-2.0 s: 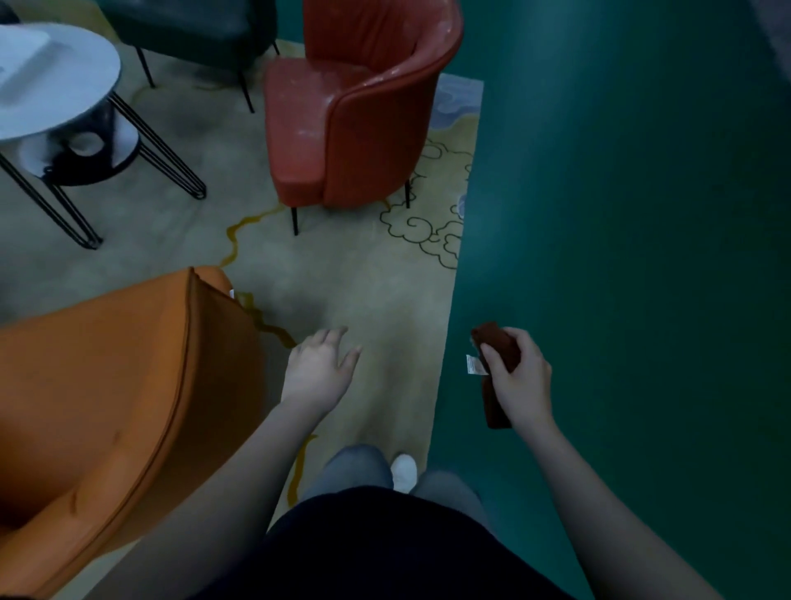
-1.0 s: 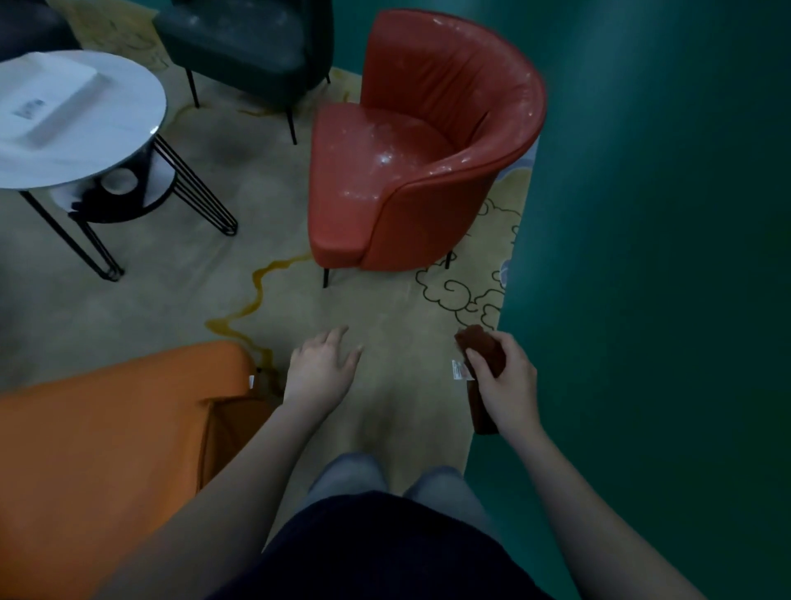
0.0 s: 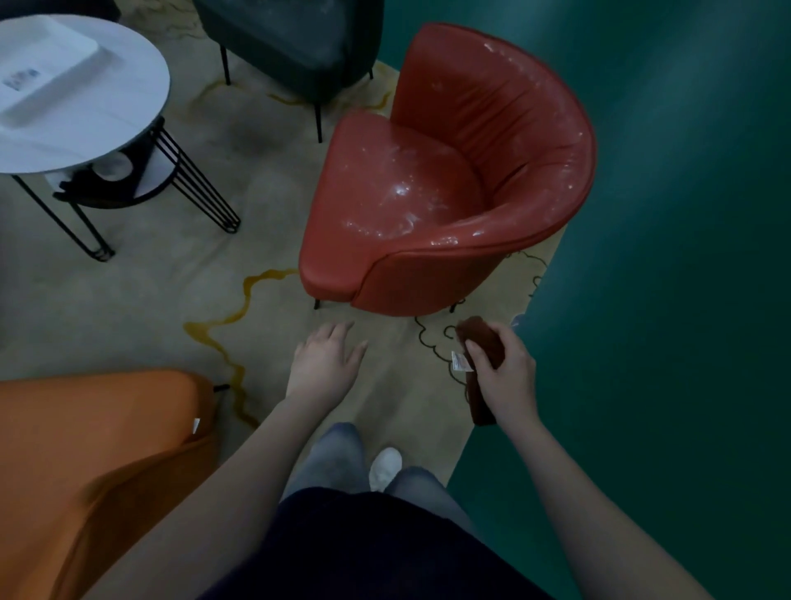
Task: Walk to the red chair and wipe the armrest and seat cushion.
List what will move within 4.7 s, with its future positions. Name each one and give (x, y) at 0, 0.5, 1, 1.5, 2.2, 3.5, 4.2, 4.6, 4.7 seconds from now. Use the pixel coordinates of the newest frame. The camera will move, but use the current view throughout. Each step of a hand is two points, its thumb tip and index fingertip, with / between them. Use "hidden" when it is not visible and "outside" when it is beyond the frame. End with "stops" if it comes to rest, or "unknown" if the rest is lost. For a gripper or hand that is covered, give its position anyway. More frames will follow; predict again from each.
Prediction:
brown cleaning cloth with white tag: (481, 360) (441, 285) (453, 250) (468, 234) (441, 243) (465, 230) (451, 230) (458, 218) (446, 228)
left hand: (362, 342)/(347, 324) (348, 249)/(338, 237) (381, 233)/(374, 223) (407, 238)/(393, 231) (404, 249)/(386, 249) (405, 247)/(386, 246) (418, 238)/(382, 243) stops
right hand: (470, 344)/(475, 329) (433, 270)/(439, 259) (447, 235)/(454, 226) (461, 222)/(463, 213) (448, 249)/(443, 237) (461, 227)/(463, 215) (454, 231)/(448, 222) (453, 215)/(446, 207) (443, 226)/(435, 220)

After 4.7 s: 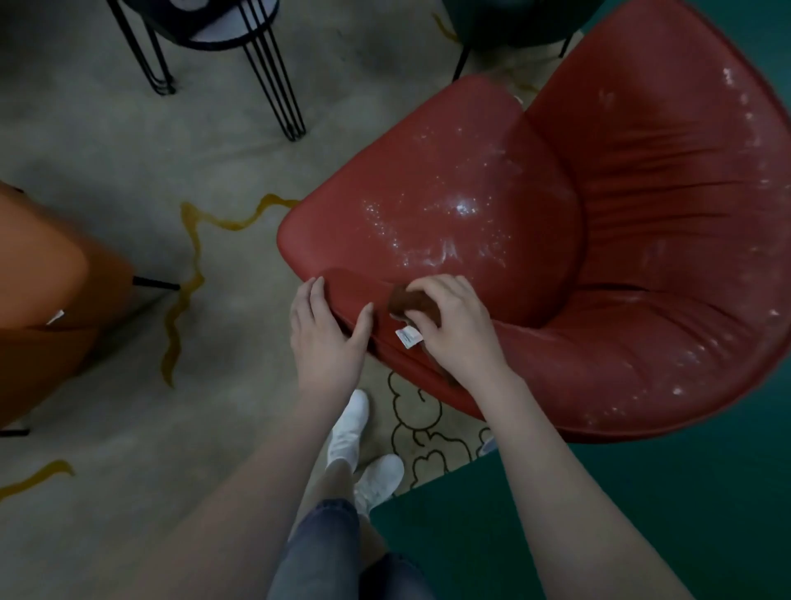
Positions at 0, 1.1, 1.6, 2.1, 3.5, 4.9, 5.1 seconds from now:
brown cleaning cloth with white tag: (415, 315) (389, 283) (375, 271) (378, 296) (471, 302) (484, 370) (478, 345)
left hand: (365, 302)/(318, 277) (359, 302)/(310, 299) (358, 298)/(310, 293) (362, 298)/(310, 294) (359, 299)/(308, 299) (398, 349)/(354, 335) (398, 347)/(356, 336)
right hand: (413, 310)/(409, 291) (380, 280)/(369, 267) (372, 272)/(362, 264) (377, 307)/(370, 300) (454, 307)/(445, 298) (483, 374)/(462, 380) (472, 352)/(453, 354)

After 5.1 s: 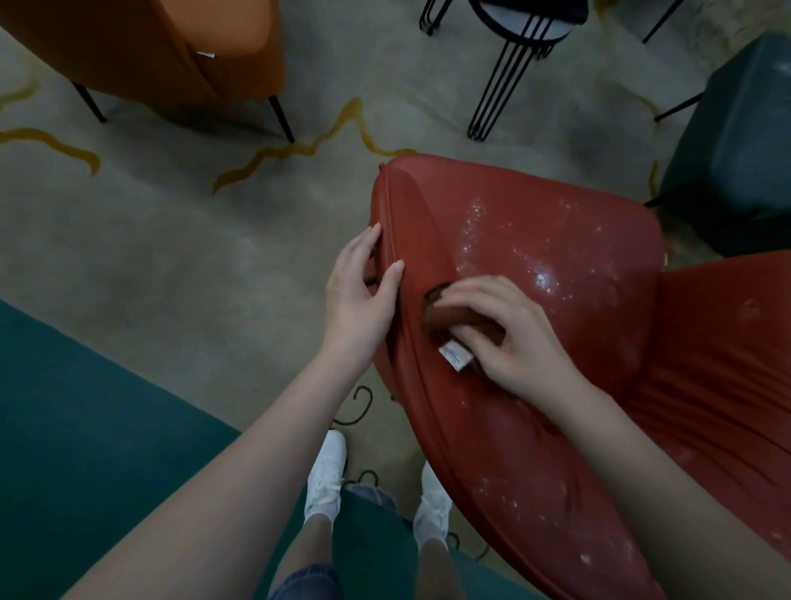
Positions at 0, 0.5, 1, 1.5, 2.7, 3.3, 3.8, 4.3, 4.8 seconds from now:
brown cleaning cloth with white tag: (462, 324) (486, 345) (498, 337) (452, 345) (482, 365) (534, 390) (542, 419) (482, 367) (458, 405)
left hand: (401, 259)/(380, 224) (418, 293)/(379, 265) (429, 298)/(376, 270) (430, 301)/(380, 268) (427, 301)/(380, 268) (430, 298)/(377, 269) (410, 330)/(391, 302) (424, 428)/(407, 402) (480, 486)/(444, 462)
right hand: (451, 325)/(436, 309) (473, 338)/(465, 322) (489, 324)/(488, 309) (438, 346)/(435, 337) (461, 358)/(455, 352) (518, 383)/(505, 369) (521, 408)/(513, 396) (477, 370)/(461, 362) (459, 405)/(438, 405)

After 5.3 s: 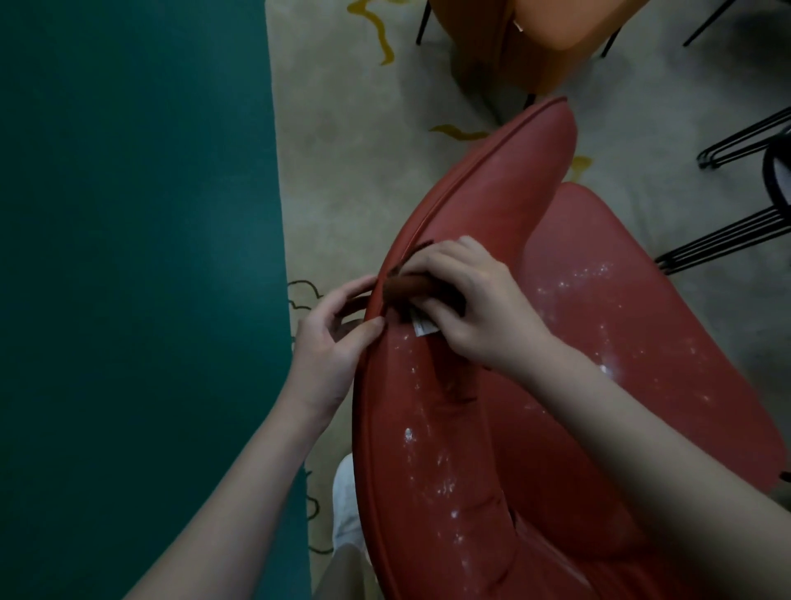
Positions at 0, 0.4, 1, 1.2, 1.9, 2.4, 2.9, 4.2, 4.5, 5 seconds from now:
brown cleaning cloth with white tag: (424, 294) (425, 302) (454, 284) (445, 301) (484, 352) (450, 359) (458, 364) (506, 406) (487, 380) (440, 357)
left hand: (384, 323)/(384, 281) (386, 321)/(385, 279) (381, 321)/(383, 279) (390, 287)/(387, 256) (432, 268)/(405, 238) (437, 271)/(411, 236) (440, 271)/(411, 237) (412, 259)/(400, 238) (403, 279)/(398, 255) (377, 364)/(369, 322)
right hand: (416, 293)/(401, 279) (405, 295)/(408, 281) (438, 265)/(436, 255) (434, 288)/(435, 278) (490, 329)/(491, 322) (441, 352)/(443, 344) (447, 349)/(447, 341) (494, 380)/(497, 374) (472, 359)/(477, 344) (430, 353)/(424, 335)

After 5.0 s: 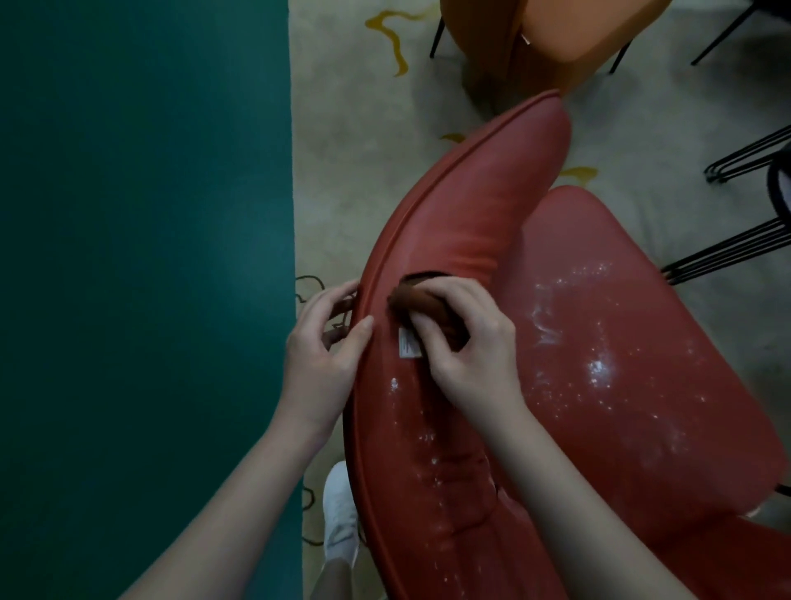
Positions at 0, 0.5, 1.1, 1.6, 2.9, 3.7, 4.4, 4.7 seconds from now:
brown cleaning cloth with white tag: (428, 314) (417, 258) (434, 248) (429, 262) (443, 378) (486, 400) (469, 380) (457, 383)
left hand: (369, 320)/(364, 282) (366, 325)/(361, 293) (364, 324)/(362, 293) (366, 324)/(362, 294) (357, 360)/(352, 331) (352, 364)/(355, 336) (353, 366)/(358, 335) (356, 366)/(363, 336)
right hand: (418, 311)/(413, 293) (402, 256)/(392, 245) (404, 238)/(406, 229) (409, 250)/(409, 243) (431, 369)/(430, 357) (485, 373)/(484, 365) (454, 368)/(455, 365) (445, 373)/(443, 368)

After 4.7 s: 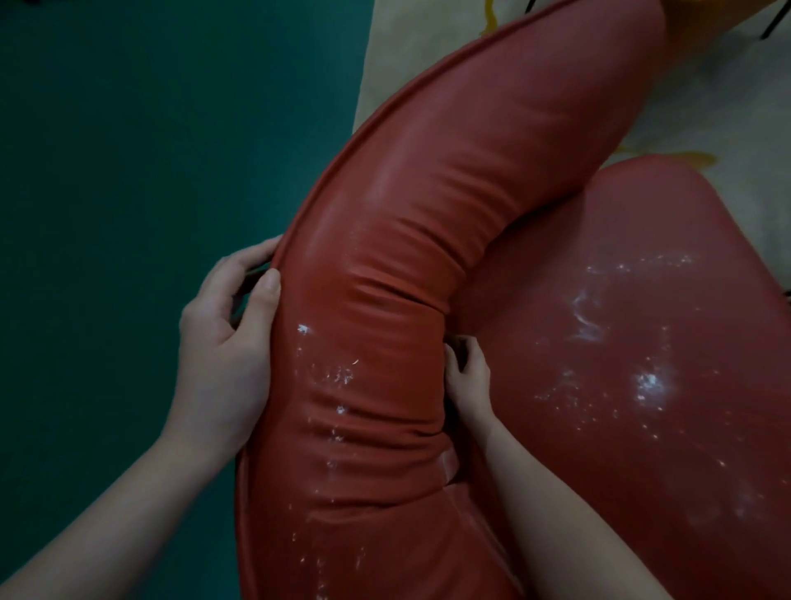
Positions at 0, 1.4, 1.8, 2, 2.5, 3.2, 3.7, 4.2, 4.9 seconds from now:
brown cleaning cloth with white tag: (457, 360) (458, 374) (387, 377) (360, 408) (334, 340) (310, 417) (347, 471) (372, 470) (373, 476)
left hand: (274, 274)/(291, 240) (274, 274)/(290, 241) (275, 273)/(286, 243) (272, 295)/(276, 259) (252, 367)/(259, 316) (243, 398)/(254, 337) (259, 395)/(256, 342) (263, 411)/(253, 342) (272, 404)/(250, 343)
right hand: (445, 346)/(445, 341) (460, 327)/(455, 323) (370, 357)/(376, 334) (349, 389)/(352, 365) (315, 336)/(309, 309) (289, 409)/(282, 383) (330, 440)/(331, 415) (351, 449)/(348, 419) (355, 450)/(354, 427)

